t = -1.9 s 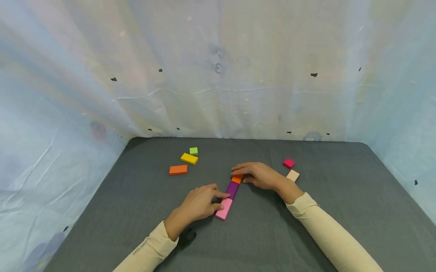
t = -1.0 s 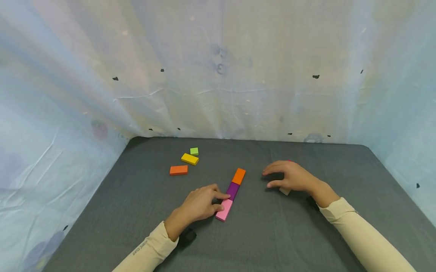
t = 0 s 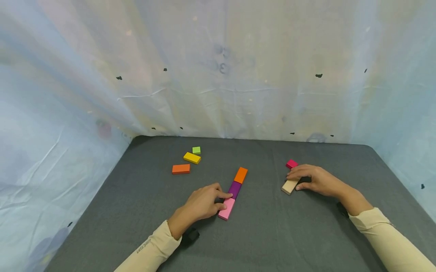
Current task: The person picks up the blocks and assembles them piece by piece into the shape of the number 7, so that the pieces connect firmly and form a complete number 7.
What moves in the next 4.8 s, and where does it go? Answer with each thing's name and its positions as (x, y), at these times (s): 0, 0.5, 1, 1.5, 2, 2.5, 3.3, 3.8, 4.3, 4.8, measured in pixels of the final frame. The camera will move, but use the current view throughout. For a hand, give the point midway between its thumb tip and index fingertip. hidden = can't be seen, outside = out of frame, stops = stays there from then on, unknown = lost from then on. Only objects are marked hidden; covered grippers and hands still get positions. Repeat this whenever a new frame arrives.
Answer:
natural wood rectangular block: (292, 184) (292, 183) (290, 182) (290, 182) (291, 183) (280, 171) (267, 165) (260, 164) (258, 166) (258, 162)
right hand: (290, 185) (289, 184) (288, 184) (288, 184) (285, 182) (278, 172) (264, 167) (257, 164) (254, 165) (253, 164)

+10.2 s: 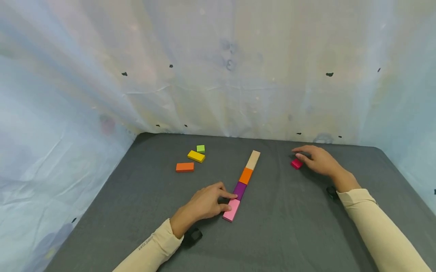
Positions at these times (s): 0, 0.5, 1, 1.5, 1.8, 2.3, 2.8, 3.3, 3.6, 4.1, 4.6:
small red square block: (296, 164) (296, 164) (297, 163) (297, 163) (297, 163) (297, 163) (297, 159) (299, 153) (299, 151) (291, 148) (282, 147)
right hand: (292, 154) (294, 159) (293, 163) (293, 164) (293, 164) (294, 164) (294, 159) (297, 154) (296, 152) (289, 149) (279, 148)

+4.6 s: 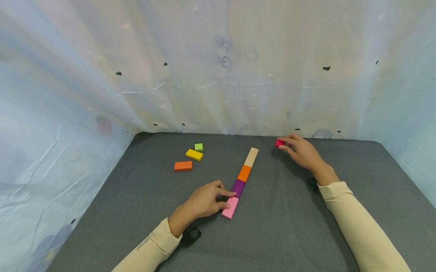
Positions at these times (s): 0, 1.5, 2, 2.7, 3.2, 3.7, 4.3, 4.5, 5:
small red square block: (280, 144) (261, 140) (259, 142) (257, 145) (256, 145) stops
right hand: (278, 144) (257, 140) (255, 141) (252, 145) stops

